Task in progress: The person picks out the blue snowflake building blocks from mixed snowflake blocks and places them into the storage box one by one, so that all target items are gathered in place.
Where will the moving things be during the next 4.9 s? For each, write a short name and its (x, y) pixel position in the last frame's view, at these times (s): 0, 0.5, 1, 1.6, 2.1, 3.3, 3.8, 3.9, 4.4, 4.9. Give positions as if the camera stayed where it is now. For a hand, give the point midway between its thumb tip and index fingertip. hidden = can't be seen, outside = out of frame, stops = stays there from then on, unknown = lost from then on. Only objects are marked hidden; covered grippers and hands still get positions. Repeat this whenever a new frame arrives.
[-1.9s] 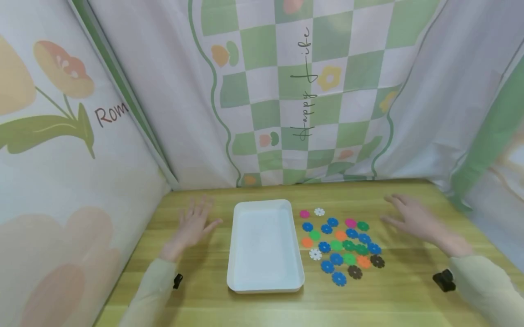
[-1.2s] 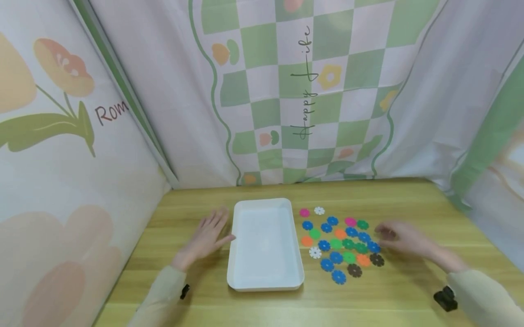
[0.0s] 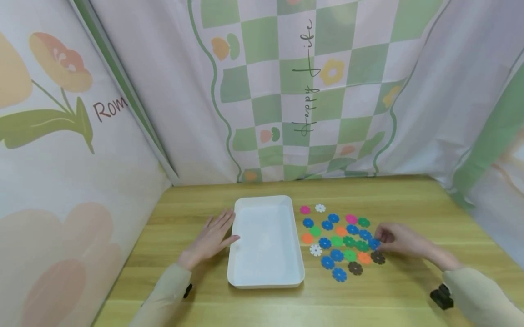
blue snowflake block: (374, 244) (375, 243) (374, 239) (353, 230) (326, 232) (269, 250) (258, 261) (256, 262) (251, 265) (251, 268)
right hand: (386, 247) (387, 244) (386, 237) (365, 227) (339, 229) (282, 246) (271, 256) (270, 257) (264, 260) (265, 262)

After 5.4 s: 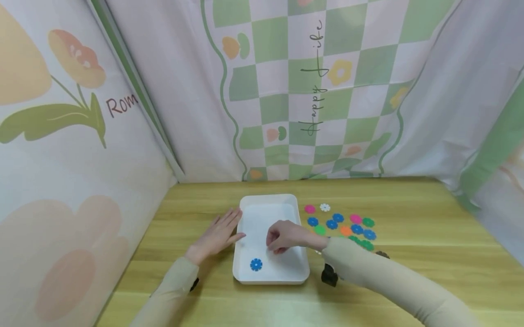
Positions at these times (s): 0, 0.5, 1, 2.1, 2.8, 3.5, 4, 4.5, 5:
blue snowflake block: (370, 234) (370, 234) (370, 234) (370, 234) (369, 233) (368, 233) (363, 231) (346, 223) (324, 220)
right hand: (279, 248) (311, 232) (346, 227) (386, 232) (383, 234) (384, 235) (379, 229) (360, 221) (337, 218)

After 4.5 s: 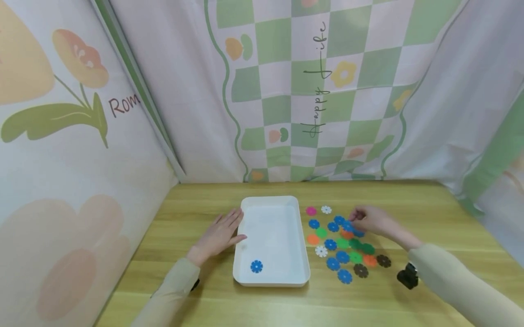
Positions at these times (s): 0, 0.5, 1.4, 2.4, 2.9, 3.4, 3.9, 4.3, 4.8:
blue snowflake block: (348, 226) (325, 223) (278, 236) (257, 255) stops
right hand: (361, 225) (338, 221) (291, 232) (269, 249) (269, 252) (270, 249) (293, 234) (323, 225) (360, 227)

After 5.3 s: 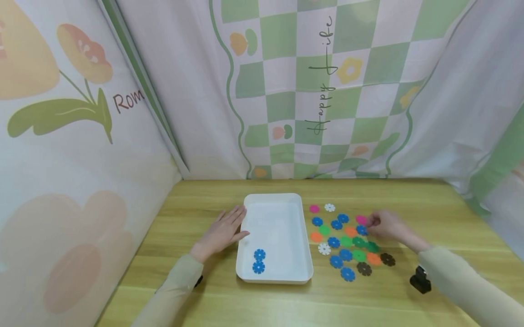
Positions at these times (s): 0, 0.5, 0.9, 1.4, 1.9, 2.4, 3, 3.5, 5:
blue snowflake block: (362, 230) (361, 230) (361, 230) (356, 227) (357, 227) (358, 228) (332, 219) (296, 221) (262, 243)
right hand: (378, 230) (375, 233) (376, 232) (373, 230) (370, 230) (372, 228) (346, 219) (312, 219) (275, 238)

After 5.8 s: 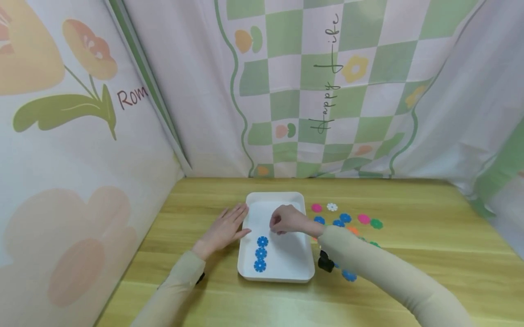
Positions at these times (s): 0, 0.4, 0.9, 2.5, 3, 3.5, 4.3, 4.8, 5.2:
blue snowflake block: (346, 218) (346, 218) (346, 218) (346, 217) (332, 208) (302, 208) (271, 223) (266, 229) (264, 231)
right hand: (282, 229) (314, 216) (349, 211) (359, 215) (346, 207) (317, 205) (285, 219) (279, 224) (276, 226)

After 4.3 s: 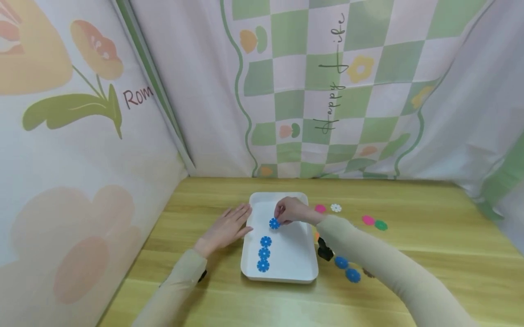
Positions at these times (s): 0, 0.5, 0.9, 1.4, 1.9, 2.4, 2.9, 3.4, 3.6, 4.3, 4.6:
blue snowflake block: (274, 223) (269, 229) (267, 231) stops
right hand: (289, 220) (282, 224) (280, 226) (277, 226) (289, 216) (325, 209) (350, 216) (354, 225) (354, 226) (355, 223) (352, 216)

